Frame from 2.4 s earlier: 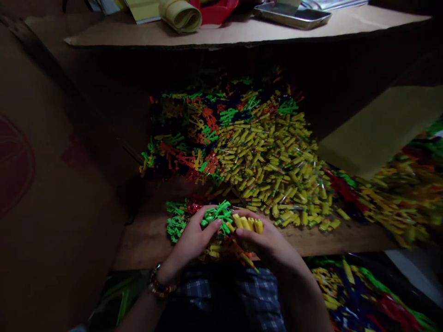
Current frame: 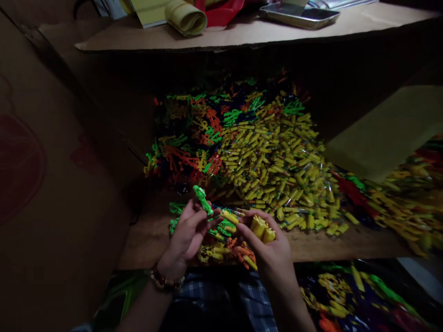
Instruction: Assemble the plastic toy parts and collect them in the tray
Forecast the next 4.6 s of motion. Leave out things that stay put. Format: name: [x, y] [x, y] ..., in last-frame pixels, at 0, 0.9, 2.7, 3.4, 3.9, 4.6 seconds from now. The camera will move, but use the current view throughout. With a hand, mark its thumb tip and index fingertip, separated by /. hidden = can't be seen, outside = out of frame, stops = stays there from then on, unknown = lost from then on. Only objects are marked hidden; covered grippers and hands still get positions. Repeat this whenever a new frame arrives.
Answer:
bunch of yellow plastic tubes: [262, 229] [279, 242] [254, 217] [255, 217] [254, 213] [251, 227]
green plastic toy figure: [203, 200] [225, 210] [225, 217] [225, 217] [225, 217] hidden
left hand: [211, 209]/[205, 196] [224, 210]/[213, 201] [207, 192]/[212, 186] [227, 207]/[225, 202] unknown
right hand: [239, 224]/[245, 215] [257, 229]/[261, 224] [255, 223]/[248, 210] [238, 212]/[241, 210] [239, 217]/[243, 210] [236, 222]/[238, 217]

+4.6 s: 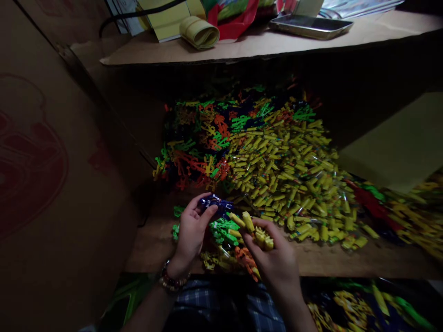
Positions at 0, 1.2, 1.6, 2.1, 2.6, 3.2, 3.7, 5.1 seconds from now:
bunch of yellow plastic tubes: [260, 236] [256, 243] [258, 240] [251, 247] [256, 243] [267, 239] [265, 242] [195, 259]
dark blue plastic toy figure: [215, 204] [217, 215] [216, 214] [215, 221] [212, 220] [218, 213] [218, 213] hidden
left hand: [217, 205]/[209, 193] [219, 218]/[214, 207] [217, 219]/[212, 209] [218, 224]/[213, 214] [208, 215]/[203, 207] [176, 190]/[179, 184] [170, 188]/[168, 191] [242, 188]/[255, 187]
right hand: [244, 230]/[247, 225] [250, 239]/[246, 231] [244, 236]/[245, 232] [244, 245]/[239, 238] [243, 241]/[245, 237] [251, 237]/[256, 232] [248, 241]/[251, 234] [219, 266]/[206, 266]

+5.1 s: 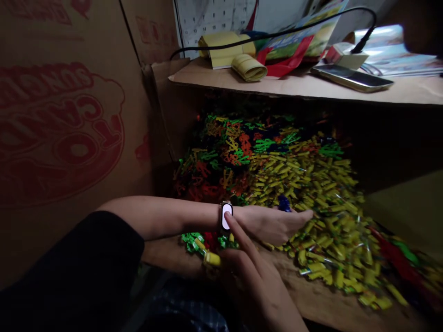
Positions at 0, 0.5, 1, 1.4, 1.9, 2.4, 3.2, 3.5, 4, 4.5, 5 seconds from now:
bunch of yellow plastic tubes: [213, 259] [246, 227] [255, 253] [203, 320] [319, 303] [294, 280] [289, 262] [268, 252] hidden hidden hidden
dark blue plastic toy figure: [284, 203] [266, 209] [248, 215] [231, 220] [231, 242] [231, 240] [238, 224] hidden hidden hidden hidden
orange plastic toy figure: hidden hidden hidden hidden hidden hidden hidden [226, 218] [238, 229] [235, 240] [216, 225]
right hand: [234, 272]/[222, 268] [230, 231]/[233, 224] [239, 263]/[241, 254] [222, 327]/[208, 316] [277, 279]/[284, 276] [263, 259]/[270, 258] [270, 253]/[280, 251] [258, 250]/[259, 239] [261, 257]/[253, 250] [260, 262]/[256, 257] [268, 247]/[263, 235]

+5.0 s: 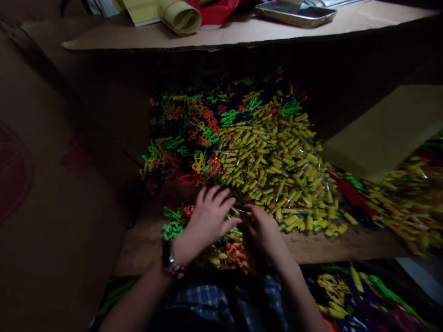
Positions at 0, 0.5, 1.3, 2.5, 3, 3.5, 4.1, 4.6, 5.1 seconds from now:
orange plastic toy figure: [189, 218] [172, 210] stops
handful of yellow plastic tubes: hidden hidden hidden [258, 209] [266, 236] [248, 247] [274, 268] [254, 227] [255, 220]
left hand: [235, 218]/[232, 199] [207, 227]/[208, 209] [214, 194]/[220, 189] [233, 191]/[233, 188] [224, 191]/[230, 190] [247, 232]/[245, 222] [222, 220]/[226, 217] [230, 218]/[228, 215] [241, 216]/[229, 207]
right hand: [247, 218]/[241, 208] [245, 213]/[242, 209] [238, 206]/[230, 201] [240, 205]/[250, 208] [251, 225]/[259, 228] [256, 257]/[242, 255] [256, 242]/[268, 249] [236, 218]/[236, 212] [241, 211]/[244, 215]

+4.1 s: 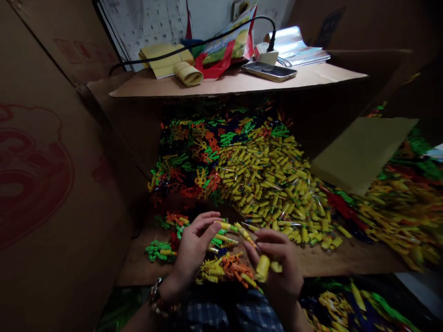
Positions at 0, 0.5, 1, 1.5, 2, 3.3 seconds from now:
handful of yellow plastic tubes: [264, 265] [249, 233] [251, 228] [252, 240] [255, 240] hidden
left hand: [221, 224]/[224, 222] [228, 225]/[227, 223] [237, 222]/[228, 216] [253, 241]/[255, 234] [249, 253]/[254, 223] [226, 315]/[236, 304]
right hand: [250, 243]/[258, 247] [234, 225]/[233, 219] [239, 220]/[242, 224] [254, 254]/[251, 243] [256, 246]/[256, 227] unknown

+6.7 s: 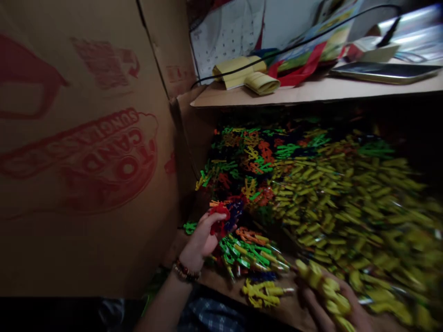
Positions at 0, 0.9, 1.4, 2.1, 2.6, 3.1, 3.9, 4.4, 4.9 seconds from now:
handful of yellow plastic tubes: [327, 291] [319, 267] [310, 278] [290, 265] [287, 258] [293, 260] [307, 282] [309, 286] [318, 296]
red plastic toy figure: [219, 219] [260, 236] [267, 239] [255, 242] [241, 235] [228, 238] stops
dark blue plastic toy figure: [234, 212] [250, 218] [252, 222] [253, 233] [230, 216] [215, 208] [245, 236] [255, 242] [267, 247]
orange plastic toy figure: [217, 204] [246, 214] [265, 220] [259, 228] [240, 218] [224, 208] [255, 224] [258, 227] [255, 231]
left hand: [227, 216]/[223, 211] [258, 224]/[253, 218] [264, 233]/[248, 221] [263, 242]/[251, 231] [237, 221]/[234, 218] [222, 211]/[212, 208] [250, 229]/[247, 226] [240, 229]/[247, 225] [253, 236]/[248, 229]
right hand: [301, 279]/[308, 271] [290, 258]/[298, 249] [291, 269]/[297, 258] [274, 262]/[280, 253] [271, 257]/[273, 252] [274, 259]/[278, 249] [281, 262]/[284, 259] [288, 264]/[290, 263] [292, 269]/[295, 267]

